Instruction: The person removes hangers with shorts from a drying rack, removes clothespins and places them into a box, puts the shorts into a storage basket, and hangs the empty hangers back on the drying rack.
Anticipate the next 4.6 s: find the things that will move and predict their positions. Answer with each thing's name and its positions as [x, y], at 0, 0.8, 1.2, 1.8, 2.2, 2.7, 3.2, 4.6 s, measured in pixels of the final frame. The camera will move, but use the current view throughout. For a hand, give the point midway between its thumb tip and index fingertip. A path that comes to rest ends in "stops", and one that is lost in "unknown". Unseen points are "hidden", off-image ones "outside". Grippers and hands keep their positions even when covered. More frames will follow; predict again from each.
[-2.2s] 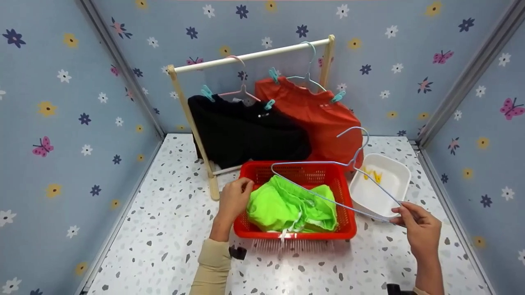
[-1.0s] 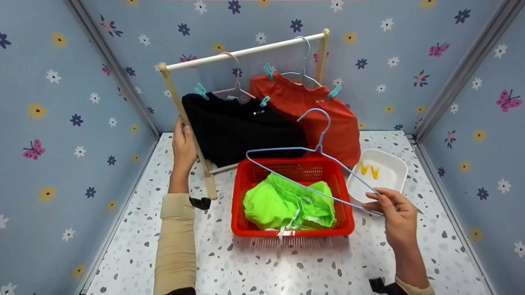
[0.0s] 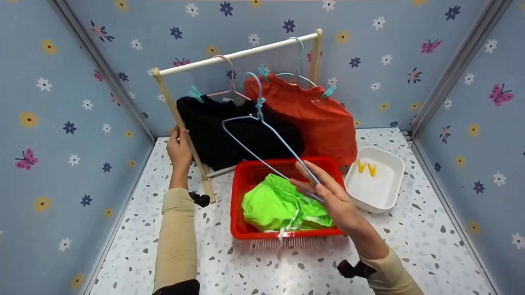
blue wire hanger: [264, 138] [215, 110] [204, 110] [194, 115] [193, 122] [187, 126] stops
right hand: [304, 170] [245, 134] [228, 130] [217, 134] [218, 152] [221, 172] [229, 164] [265, 116]

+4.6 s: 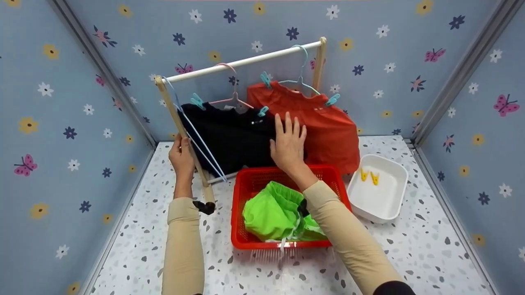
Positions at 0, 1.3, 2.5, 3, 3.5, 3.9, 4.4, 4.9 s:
black shorts: [237, 138] [243, 139] [269, 139] [282, 159] [287, 170] [286, 177] [285, 183] [289, 189]
pink wire hanger: [235, 100] [238, 101] [268, 90] [290, 105] [297, 120] [296, 127] [296, 137] [305, 144]
teal clothespin: [263, 111] [267, 113] [308, 103] [331, 120] [337, 132] [335, 140] [336, 149] [343, 157]
teal clothespin: [198, 102] [203, 103] [218, 98] [232, 113] [239, 129] [239, 138] [239, 147] [247, 153]
left hand: [177, 132] [177, 133] [176, 133] [179, 131] [178, 132] [179, 131] [161, 139] [206, 167]
right hand: [268, 124] [277, 120] [320, 114] [341, 130] [345, 141] [343, 148] [343, 156] [349, 164]

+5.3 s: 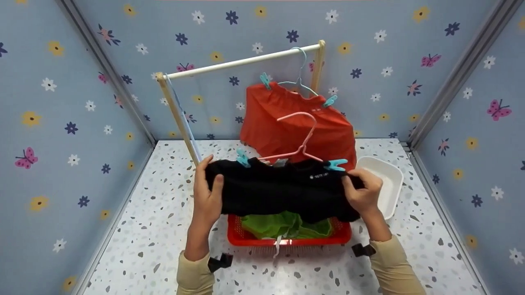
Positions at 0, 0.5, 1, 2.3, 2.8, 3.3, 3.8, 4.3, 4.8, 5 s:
black shorts: [282, 190] [274, 200] [280, 203] [282, 209] [286, 208] stops
pink wire hanger: [302, 152] [285, 154] [295, 163] [305, 172] [304, 171] stops
teal clothespin: [336, 166] [316, 164] [320, 172] [331, 178] [347, 176] [353, 169] [359, 164] [367, 167] [370, 165] [366, 169]
teal clothespin: [243, 158] [231, 165] [245, 171] [255, 178] stops
left hand: [211, 161] [203, 170] [215, 175] [226, 183] stops
right hand: [340, 171] [318, 176] [319, 173] [337, 173] [355, 175] [360, 170] [363, 157] [365, 165] [371, 167] [366, 171]

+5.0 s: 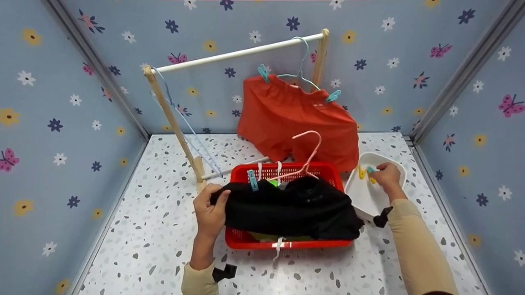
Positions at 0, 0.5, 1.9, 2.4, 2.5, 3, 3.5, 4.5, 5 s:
black shorts: [286, 210] [289, 210] [278, 218] [283, 220] [284, 221] [285, 221] [286, 219] [288, 217] [289, 216]
pink wire hanger: [304, 170] [307, 170] [314, 177] [326, 180] [327, 181] [331, 183] [331, 179] [320, 177] [319, 176]
teal clothespin: [253, 180] [256, 180] [262, 189] [273, 197] [274, 197] [281, 196] [283, 200] [321, 179] [333, 182]
left hand: [223, 187] [226, 186] [230, 195] [240, 201] [240, 202] [248, 203] [250, 201] [243, 200] [243, 197]
right hand: [368, 167] [366, 164] [299, 188] [269, 191] [268, 192] [270, 193] [279, 196] [320, 174] [331, 179]

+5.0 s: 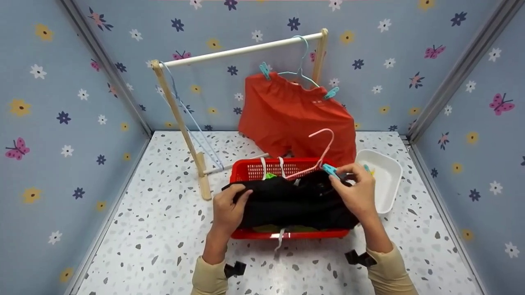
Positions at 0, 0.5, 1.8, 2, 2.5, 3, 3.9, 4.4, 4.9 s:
pink wire hanger: [317, 166] [316, 166] [316, 165] [317, 164] [318, 163] [318, 163] [317, 163] [313, 160] [295, 164]
teal clothespin: [331, 171] [371, 170] [390, 163] [384, 162] [383, 175] stops
right hand: [328, 170] [362, 164] [384, 160] [381, 159] [380, 151] [368, 141] [327, 177] [326, 168] [313, 168]

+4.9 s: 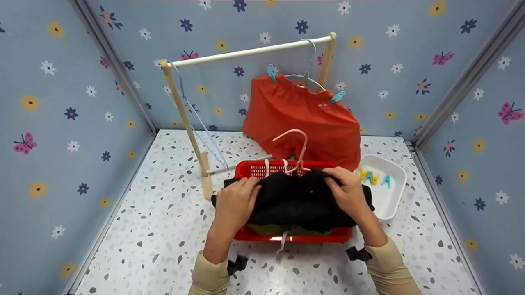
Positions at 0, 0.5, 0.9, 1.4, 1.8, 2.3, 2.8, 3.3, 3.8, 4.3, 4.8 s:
black shorts: [294, 202] [287, 204] [289, 204] [294, 201] [292, 204] [292, 203] [291, 201] [284, 195] [281, 204] [287, 212] [290, 214]
pink wire hanger: [299, 166] [285, 168] [277, 167] [268, 163] [267, 163] [262, 158] [254, 153] [261, 135] [287, 143] [317, 167] [329, 174]
left hand: [253, 181] [259, 181] [252, 178] [245, 174] [243, 174] [239, 169] [237, 166] [241, 148] [262, 151] [288, 166] [299, 173]
right hand: [317, 171] [300, 172] [312, 171] [337, 172] [341, 175] [348, 170] [350, 170] [323, 170] [340, 168] [370, 181] [386, 197]

